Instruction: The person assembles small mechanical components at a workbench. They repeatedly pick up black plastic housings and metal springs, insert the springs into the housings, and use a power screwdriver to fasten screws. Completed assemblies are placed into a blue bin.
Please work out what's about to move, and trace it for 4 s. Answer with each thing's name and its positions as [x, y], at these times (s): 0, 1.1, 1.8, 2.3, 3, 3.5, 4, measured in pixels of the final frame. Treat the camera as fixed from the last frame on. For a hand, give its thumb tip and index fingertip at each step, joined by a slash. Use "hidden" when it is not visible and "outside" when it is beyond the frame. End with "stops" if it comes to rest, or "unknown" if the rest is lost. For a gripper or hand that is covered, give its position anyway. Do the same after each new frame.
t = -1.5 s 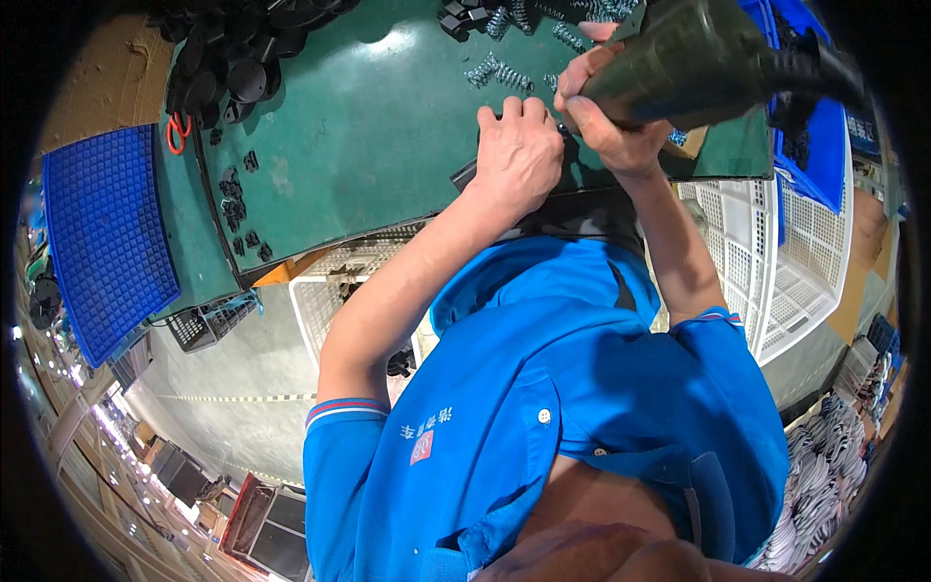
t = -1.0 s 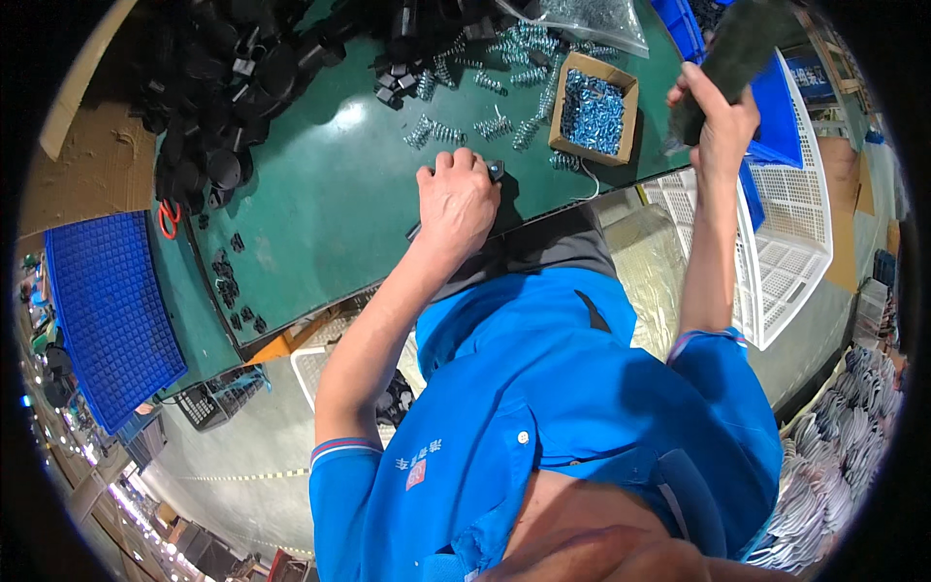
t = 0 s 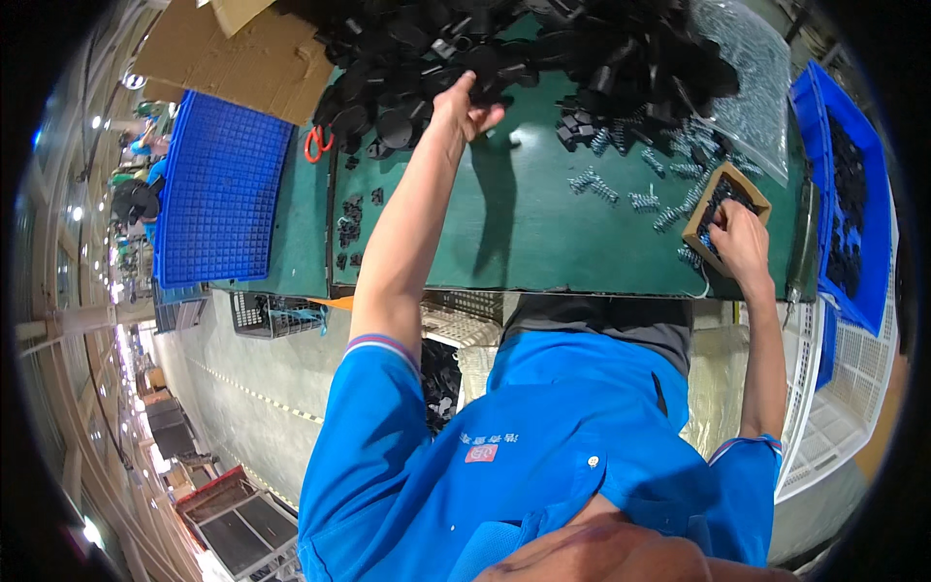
black plastic housing: [484, 70] [619, 266] stops
metal coil spring: hidden [654, 204] [648, 198] [621, 180] [660, 211] [661, 213] [640, 218]
left hand: [476, 75]/[483, 91] [639, 214]/[638, 203] [638, 200]/[638, 185] [626, 184]/[623, 172] [656, 212]/[651, 189] [649, 210]/[651, 196] [633, 228]/[634, 216]
right hand: [720, 228]/[726, 226] [778, 338]/[787, 323] stops

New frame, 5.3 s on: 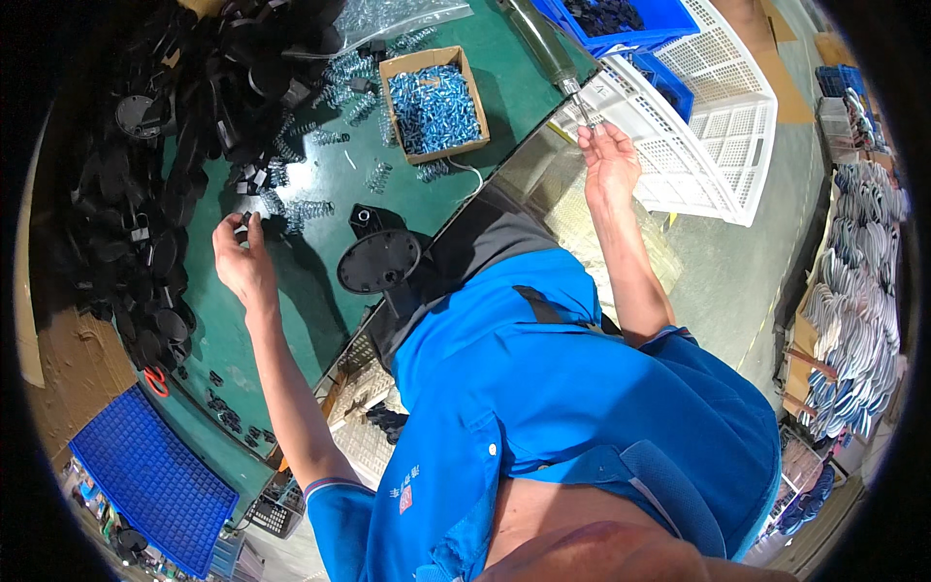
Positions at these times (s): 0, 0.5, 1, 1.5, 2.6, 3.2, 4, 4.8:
dark green power screwdriver: [535, 36] [535, 36] [535, 36] [535, 36] [535, 36] [535, 36] [535, 36] [394, 96]
black plastic housing: [380, 260] [380, 260] [380, 260] [380, 260] [405, 286] [355, 263] [356, 280] [359, 263]
small black plastic cap: [244, 221] [352, 220] [389, 227] [397, 198] [361, 248] [360, 236] [379, 234] [384, 218]
small blue screw: [591, 128] [582, 126] [569, 125] [569, 125] [569, 125] [569, 125] hidden [389, 212]
left hand: [254, 218]/[242, 219] [354, 228]/[344, 208] [396, 241]/[386, 214] [377, 258]/[344, 233] [356, 275]/[369, 244] [359, 257]/[334, 230] [381, 258]/[361, 232] [386, 241]/[367, 228]
right hand: [599, 129]/[603, 126] [595, 127]/[604, 122] [590, 114]/[606, 91] [405, 215]/[390, 194] [372, 255]/[361, 235] [378, 238]/[365, 227] [477, 80]/[494, 35] [376, 103]/[351, 55]

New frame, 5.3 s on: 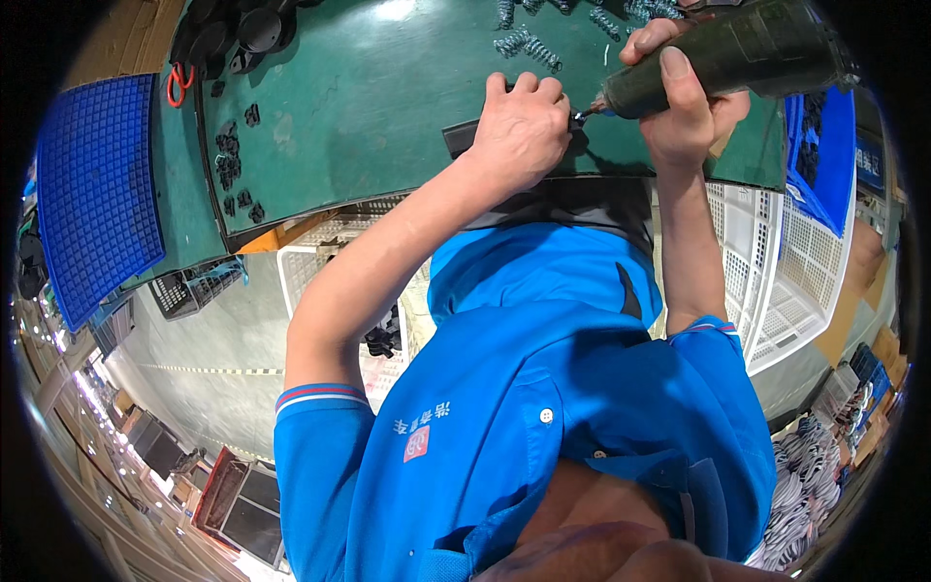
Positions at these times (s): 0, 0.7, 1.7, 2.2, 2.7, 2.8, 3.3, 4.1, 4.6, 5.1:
dark green power screwdriver: [713, 61] [710, 72] [774, 129] stops
black plastic housing: hidden hidden hidden [264, 32] [264, 32] [246, 35] [477, 144] [553, 134] stops
small black plastic cap: [575, 121] [574, 121] [548, 118] hidden hidden hidden hidden hidden hidden hidden
metal coil spring: [616, 89] [616, 89] [616, 89] [616, 89] [616, 89] [616, 89] [616, 89] [631, 55] [598, 61] [603, 46]
small blue screw: hidden hidden hidden hidden [755, 229] [746, 234] [744, 213] [762, 216] stops
left hand: [560, 138]/[554, 115] [562, 133]/[553, 115] [545, 135]/[539, 98] [310, 245]/[285, 228] [252, 60]/[232, 49] [241, 54]/[223, 44] [513, 91]/[482, 89] [636, 66]/[627, 57] [605, 68]/[595, 57] [590, 56]/[587, 62]
right hand: [672, 53]/[700, 11] [633, 80]/[652, 15] [783, 107]/[796, 94] [691, 106]/[698, 104] [769, 223]/[768, 227] [753, 237]/[754, 240] [746, 216]/[746, 218] [653, 101]/[652, 90] [615, 74]/[598, 79] [614, 60]/[615, 57]

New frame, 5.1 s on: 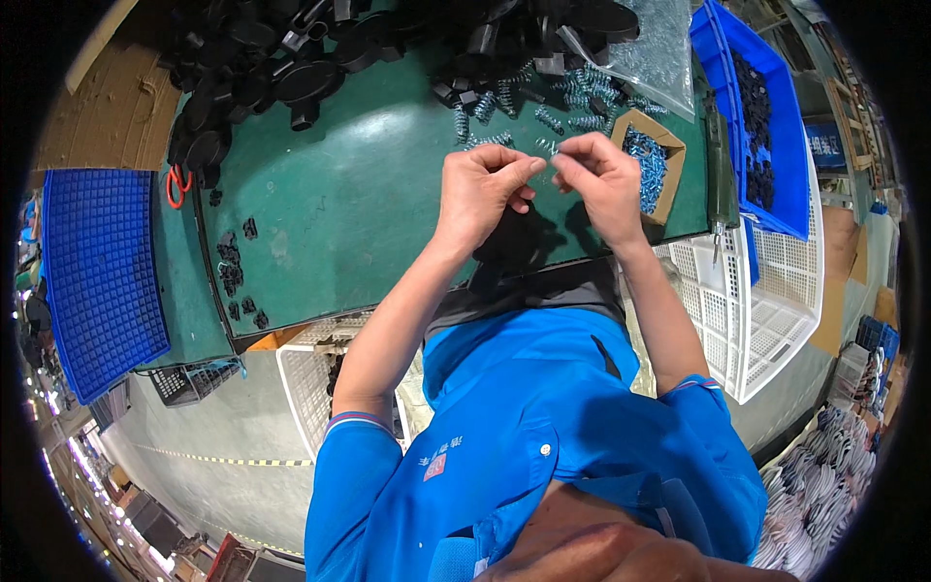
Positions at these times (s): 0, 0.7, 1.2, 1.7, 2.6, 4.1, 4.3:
black plastic housing: [512, 236] [512, 236] [512, 236] [512, 236] [512, 236] [522, 279] [523, 279]
small black plastic cap: hidden hidden [599, 91] [550, 189] [546, 181] [531, 219] [530, 214]
metal coil spring: [547, 148] hidden hidden hidden [499, 190] hidden hidden
left hand: [537, 160]/[536, 165] [527, 194]/[527, 175] [514, 193]/[512, 183] [532, 195]/[531, 181] [481, 222]/[462, 187] [500, 224]/[515, 200] [508, 228]/[526, 209]
right hand: [558, 159]/[559, 155] [561, 65]/[572, 45] [595, 107]/[611, 96] [557, 202]/[549, 174] [548, 195]/[540, 170] [537, 230]/[543, 208] [534, 227]/[542, 209]

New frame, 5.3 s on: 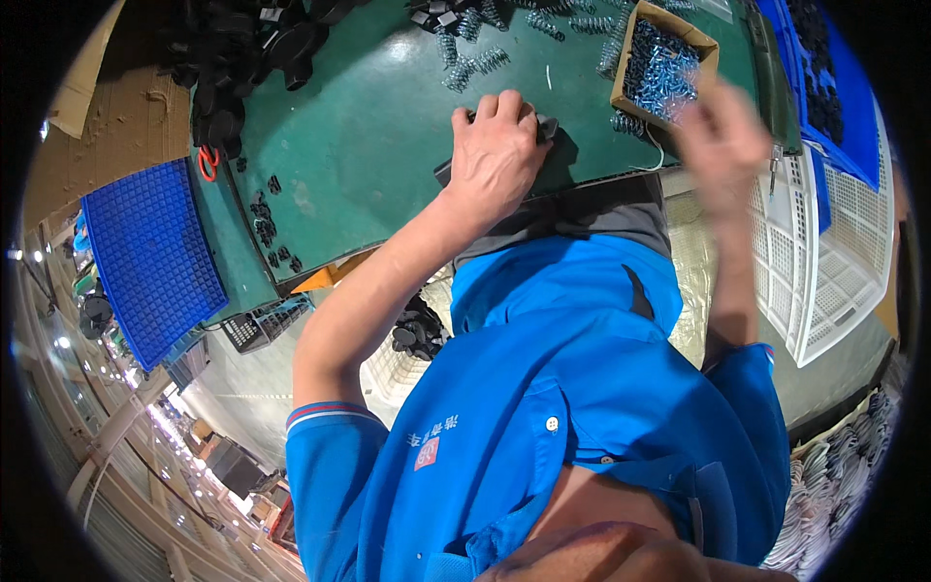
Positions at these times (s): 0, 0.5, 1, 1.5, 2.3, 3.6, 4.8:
dark green power screwdriver: [774, 90] [779, 67] [741, 81] [676, 51] [664, 52] [787, 97] [787, 97]
black plastic housing: [498, 157] [504, 145] [505, 146] [514, 143] [514, 148] hidden hidden
small black plastic cap: [547, 128] [561, 126] [565, 127] [572, 127] [570, 133] hidden hidden
small blue screw: [771, 189] [772, 190] [592, 146] [498, 148] hidden hidden hidden
handful of small black plastic caps: hidden hidden hidden hidden hidden [788, 82] [830, 53]
left hand: [539, 147]/[532, 112] [550, 147]/[549, 115] [553, 146]/[544, 121] [561, 146]/[550, 124] [558, 150]/[555, 126] [819, 44]/[801, 31] unknown
right hand: [669, 109]/[686, 76] [761, 77]/[780, 80] [732, 68]/outside [616, 61]/outside [556, 119]/[550, 30] [810, 91]/[816, 105] unknown

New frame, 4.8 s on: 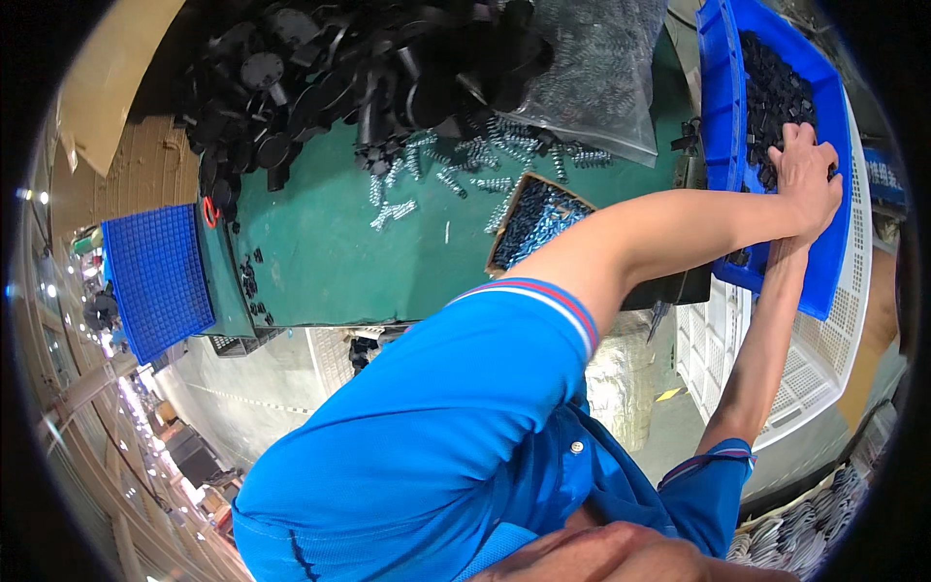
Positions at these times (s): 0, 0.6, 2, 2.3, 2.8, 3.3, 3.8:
handful of small black plastic caps: [793, 172] [373, 150] [426, 193] stops
clear plastic bag of springs: [589, 70] [589, 70] [572, 31] [577, 20] [573, 10] outside [589, 2]
left hand: [829, 174]/[825, 153] [379, 147]/[369, 127] [501, 148]/[511, 134] [545, 100]/[547, 72] [561, 43]/[567, 38] [583, 65]/[583, 46] [577, 55]/[574, 54]
right hand: [808, 171]/[795, 157] [394, 132]/[390, 115] [617, 91]/[619, 61] [605, 63]/[618, 67] [621, 59]/[629, 51] [612, 60]/[604, 53] [590, 79]/[575, 85]

